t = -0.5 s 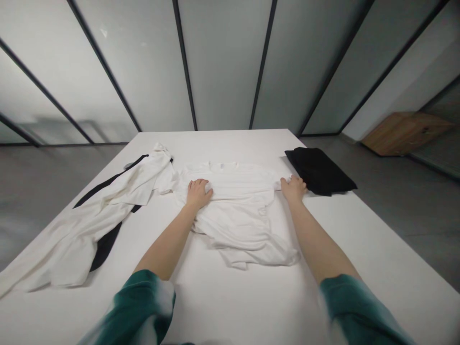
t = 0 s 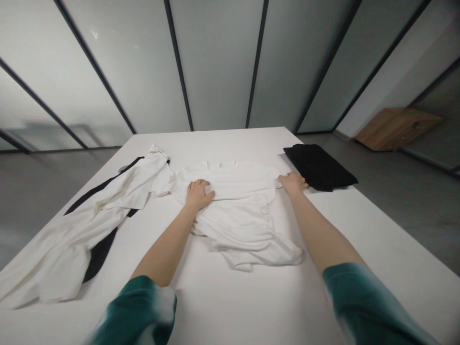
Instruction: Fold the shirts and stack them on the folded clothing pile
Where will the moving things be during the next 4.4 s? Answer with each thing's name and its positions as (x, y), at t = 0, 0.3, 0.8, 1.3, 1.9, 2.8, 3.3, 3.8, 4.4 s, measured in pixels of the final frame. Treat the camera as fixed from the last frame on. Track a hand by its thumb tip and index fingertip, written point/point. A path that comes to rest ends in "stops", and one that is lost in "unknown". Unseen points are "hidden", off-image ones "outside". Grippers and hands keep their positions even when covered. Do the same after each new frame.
left hand: (212, 192)/(210, 185) (213, 192)/(211, 185) (213, 192)/(212, 186) (214, 192)/(212, 186) (215, 192)/(213, 184) (175, 176)/(177, 166) (164, 170)/(161, 172) (162, 173)/(158, 169) (202, 164)/(201, 164)
right hand: (280, 178)/(285, 176) (284, 173)/(287, 166) (261, 169)/(258, 166) (249, 176)/(250, 168) (247, 182)/(250, 174) (268, 173)/(266, 178) (267, 175)/(265, 181) stops

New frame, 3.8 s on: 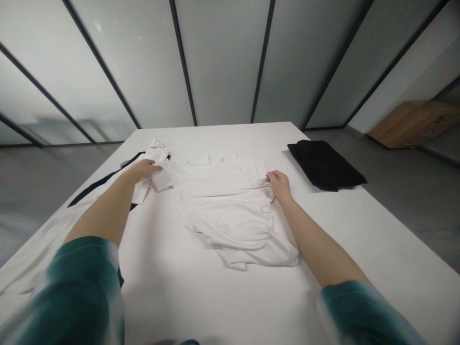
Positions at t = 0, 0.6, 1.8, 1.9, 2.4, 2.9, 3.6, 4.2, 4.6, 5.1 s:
white T-shirt: (229, 205) (230, 205) (231, 200) (231, 200) (230, 195) (229, 182) (230, 184) (231, 180) stops
left hand: (163, 169)/(158, 165) (202, 161)/(202, 160) (205, 172)/(198, 164) (206, 171)/(199, 166) (216, 179)/(204, 169) (201, 173)/(196, 170) (203, 188)/(200, 186) (193, 184)/(187, 172) (206, 197)/(201, 191) (194, 183)/(193, 175)
right hand: (268, 173)/(266, 179) (267, 174)/(266, 180) (250, 179)/(252, 172) (249, 177)/(254, 167) (240, 178)/(247, 169) (257, 174)/(257, 169) (257, 196)/(259, 197) (275, 184)/(273, 173) (265, 193)/(270, 194) (281, 178)/(279, 176)

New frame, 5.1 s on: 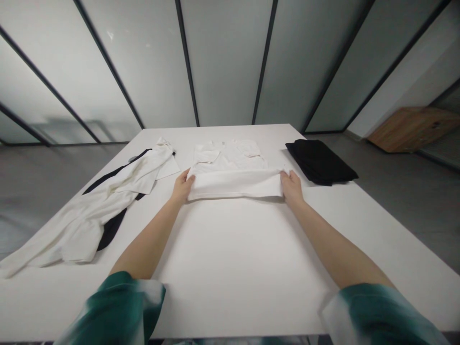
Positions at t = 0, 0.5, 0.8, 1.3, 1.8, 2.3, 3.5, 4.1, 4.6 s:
left hand: (197, 176)/(196, 169) (194, 182)/(192, 169) (189, 183)/(190, 168) (189, 185)/(186, 172) (178, 170)/(185, 171) (200, 187)/(200, 179) (195, 174)/(190, 175) (189, 184)/(185, 186) (183, 190)/(182, 185)
right hand: (279, 173)/(276, 172) (270, 184)/(271, 179) (281, 178)/(280, 169) (271, 187)/(271, 177) unknown

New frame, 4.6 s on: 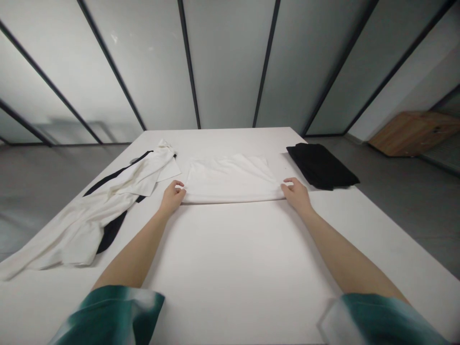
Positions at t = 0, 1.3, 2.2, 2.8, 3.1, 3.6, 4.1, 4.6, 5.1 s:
white T-shirt: (231, 179) (234, 193) (236, 192) (237, 189) (238, 176) (236, 148) (239, 177) (238, 178) (231, 189)
left hand: (184, 192)/(183, 188) (216, 194)/(214, 183) (208, 180)/(206, 179) (207, 171)/(206, 166) (198, 150)/(200, 148) (196, 117)/(198, 120) (204, 187)/(204, 181) (217, 196)/(221, 192) (219, 194)/(218, 189)
right hand: (284, 188)/(283, 184) (245, 192)/(257, 181) (264, 184)/(265, 183) (274, 173)/(276, 173) (290, 151)/(290, 151) (285, 121)/(284, 122) (272, 183)/(271, 180) (260, 189)/(261, 184) (250, 198)/(245, 190)

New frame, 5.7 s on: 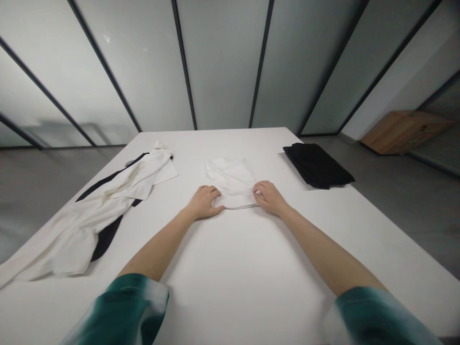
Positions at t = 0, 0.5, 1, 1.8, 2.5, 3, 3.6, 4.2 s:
white T-shirt: (232, 183) (231, 180) (230, 179) (232, 186) (232, 189) (232, 190) (230, 188) (268, 182)
left hand: (223, 208)/(221, 197) (212, 199)/(217, 194) (213, 192)/(215, 196) (213, 172)/(211, 171) (221, 191)/(218, 183) (208, 182)/(209, 182) (207, 180)/(209, 182) (205, 178)/(208, 182)
right hand: (254, 195)/(250, 194) (249, 203)/(243, 197) (250, 201)/(245, 194) (249, 174)/(249, 173) (247, 193)/(246, 185) (253, 188)/(259, 192) (246, 177)/(246, 178) (284, 171)/(282, 170)

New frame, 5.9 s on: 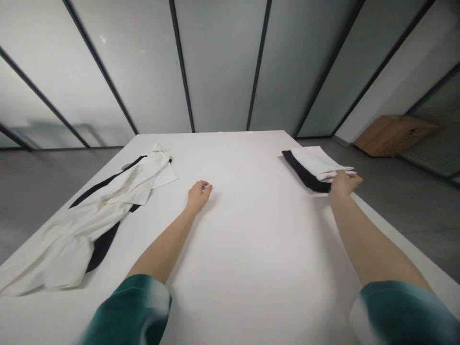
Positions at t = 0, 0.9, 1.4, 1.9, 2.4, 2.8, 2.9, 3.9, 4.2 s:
off-white long-sleeved shirt: (92, 220) (92, 220) (92, 220) (92, 220) (92, 220) (92, 223) (92, 224) (97, 171) (99, 154)
black shirt with white logo: (104, 243) (104, 243) (104, 243) (104, 243) (104, 243) (96, 251) (95, 251) (150, 183) (150, 183)
left hand: (210, 186)/(209, 186) (209, 192)/(209, 186) (209, 192)/(209, 186) (209, 192)/(209, 186) (179, 188)/(178, 182) (176, 186)/(175, 187) (173, 184)/(173, 184) unknown
right hand: (337, 173)/(347, 171) (257, 191)/(253, 186) stops

